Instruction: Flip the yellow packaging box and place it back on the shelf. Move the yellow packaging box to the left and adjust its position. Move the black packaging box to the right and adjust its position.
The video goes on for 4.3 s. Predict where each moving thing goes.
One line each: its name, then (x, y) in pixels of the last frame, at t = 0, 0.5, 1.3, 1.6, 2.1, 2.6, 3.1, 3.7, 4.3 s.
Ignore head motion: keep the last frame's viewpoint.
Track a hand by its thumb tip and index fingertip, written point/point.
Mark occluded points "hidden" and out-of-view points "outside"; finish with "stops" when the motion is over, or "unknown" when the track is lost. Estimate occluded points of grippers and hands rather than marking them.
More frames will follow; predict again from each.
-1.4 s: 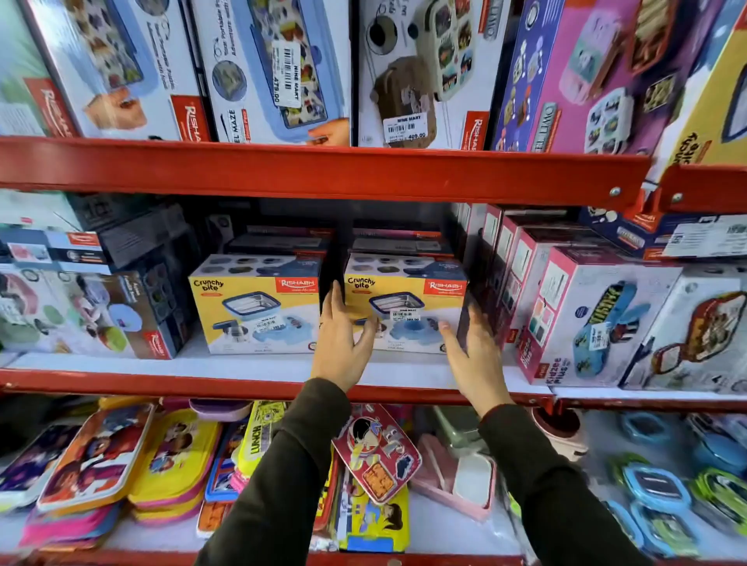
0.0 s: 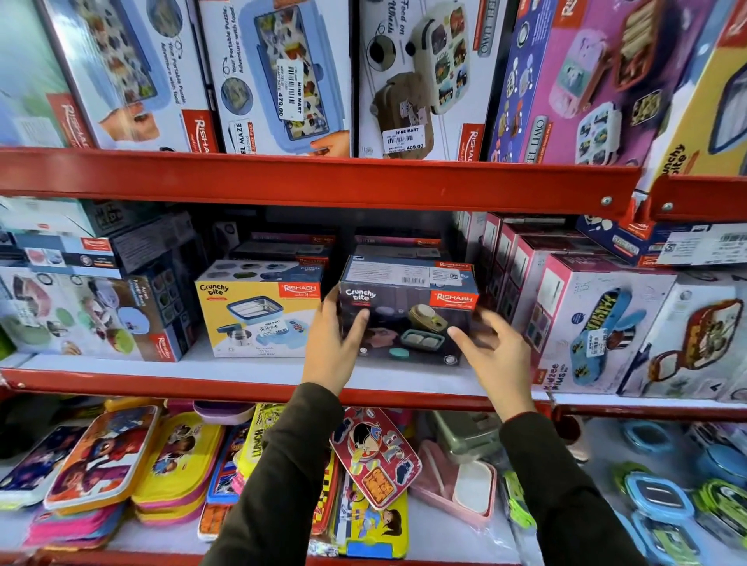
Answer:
yellow and black Crunchy Bite box: (259, 307) (259, 307) (259, 307) (249, 308) (242, 316) (262, 308) (262, 309) (237, 331) (242, 331)
left hand: (364, 311)/(347, 288) (368, 323)/(346, 293) (218, 324)/(190, 310) (215, 335)/(207, 315) (198, 354)/(184, 300) (211, 317)/(202, 289) (204, 305)/(204, 284) (156, 334)/(180, 311) (213, 367)/(208, 336)
right hand: (452, 331)/(475, 308) (440, 350)/(462, 316) (311, 346)/(328, 326) (278, 366)/(314, 317) (268, 334)/(296, 314) (301, 334)/(329, 304) (300, 329)/(324, 301) (291, 366)/(303, 326) (388, 358)/(394, 328)

